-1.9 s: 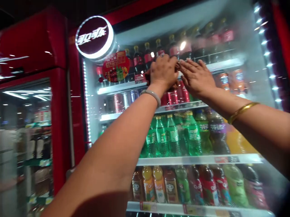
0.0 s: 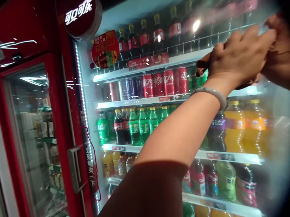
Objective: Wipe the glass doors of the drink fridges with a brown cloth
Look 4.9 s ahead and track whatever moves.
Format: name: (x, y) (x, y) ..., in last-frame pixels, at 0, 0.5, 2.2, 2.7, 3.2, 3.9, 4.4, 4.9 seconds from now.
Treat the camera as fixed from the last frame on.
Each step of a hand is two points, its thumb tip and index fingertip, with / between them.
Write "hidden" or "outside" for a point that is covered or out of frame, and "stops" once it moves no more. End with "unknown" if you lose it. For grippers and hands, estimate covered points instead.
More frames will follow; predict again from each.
brown cloth: (222, 68) (221, 48) hidden hidden hidden outside outside outside
left hand: (259, 48)/(264, 39) (285, 17)/(285, 16) unknown

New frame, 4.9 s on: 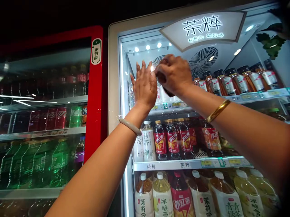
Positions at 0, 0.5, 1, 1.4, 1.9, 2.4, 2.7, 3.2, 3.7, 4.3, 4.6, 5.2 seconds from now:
brown cloth: (165, 78) (192, 73) (217, 73) (224, 69) (255, 64) (259, 68) (283, 64) outside outside outside outside outside
left hand: (155, 71)/(155, 63) (176, 77)/(170, 64) (206, 79)/(201, 61) (212, 83)/(207, 66) (237, 78)/(232, 60) (245, 83)/(240, 65) (268, 89)/(258, 70) outside/(287, 77) outside outside outside outside
right hand: (158, 75)/(158, 72) (182, 68)/(183, 67) (215, 71)/(214, 67) (224, 67)/(222, 61) (254, 65)/(256, 60) (260, 65)/(259, 61) (277, 65)/(274, 62) outside outside outside outside unknown

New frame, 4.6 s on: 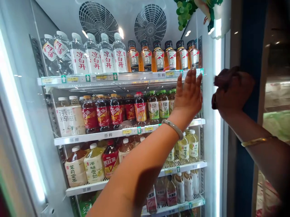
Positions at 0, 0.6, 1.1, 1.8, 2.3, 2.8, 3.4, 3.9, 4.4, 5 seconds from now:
brown cloth: (225, 83) (213, 98) (201, 112) (182, 103) (165, 109) (152, 119) (125, 126) (100, 131) (73, 126) (70, 156)
left hand: (198, 93)/(201, 75) (194, 104)/(197, 83) (183, 104)/(186, 87) (149, 113)/(148, 94) (144, 121)/(141, 103) (123, 123)/(112, 105) (117, 132)/(111, 113) (88, 136)/(81, 116) (51, 145)/(38, 127) (50, 175)/(47, 158)

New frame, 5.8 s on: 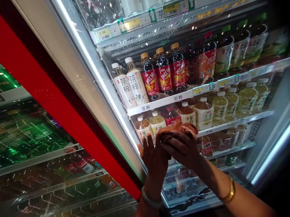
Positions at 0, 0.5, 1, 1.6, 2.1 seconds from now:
brown cloth: (178, 133) (187, 129) (209, 117) (254, 110) (281, 95)
left hand: (161, 146)/(158, 136) (165, 146)/(163, 136) (178, 140)/(176, 131) (207, 129)/(211, 117) (236, 126)/(249, 109)
right hand: (171, 144)/(165, 145) (178, 138)/(173, 138) (201, 130)/(197, 130) (238, 120)/(241, 121) (262, 108)/(267, 108)

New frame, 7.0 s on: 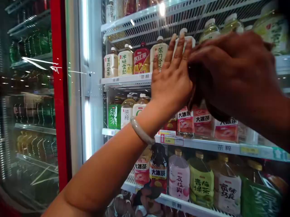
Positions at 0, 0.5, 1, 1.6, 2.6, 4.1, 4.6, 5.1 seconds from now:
brown cloth: (211, 81) (215, 74) (209, 70) (211, 80) (198, 86) (231, 177) (234, 186) (273, 172)
left hand: (188, 67)/(194, 39) (182, 73)/(187, 45) (181, 86)/(179, 65) (179, 87)/(178, 66) (166, 118)/(165, 97) (173, 171)/(170, 154) (186, 170)/(184, 153) (214, 166)/(216, 147)
right hand: (195, 61)/(194, 49) (195, 66)/(186, 61) (193, 76)/(182, 68) (197, 83)/(184, 75) (190, 105)/(177, 93) (203, 170)/(197, 163) (213, 187)/(204, 179) (248, 180)/(240, 175)

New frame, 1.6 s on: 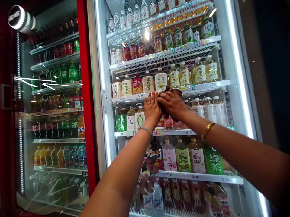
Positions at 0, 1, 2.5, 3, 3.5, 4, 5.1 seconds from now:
brown cloth: (169, 100) (164, 103) (181, 139) (183, 143) (196, 134) (198, 131) (251, 132)
left hand: (158, 103)/(157, 93) (154, 119)/(152, 108) (161, 147)/(158, 137) (168, 145)/(164, 134) (180, 139)/(176, 128) (183, 140)/(182, 129) (206, 156)/(205, 144)
right hand: (163, 102)/(159, 98) (162, 111)/(157, 106) (171, 139)/(169, 137) (176, 145)/(173, 144) (189, 139)/(186, 138) (191, 138)/(189, 137) (244, 137)/(244, 133)

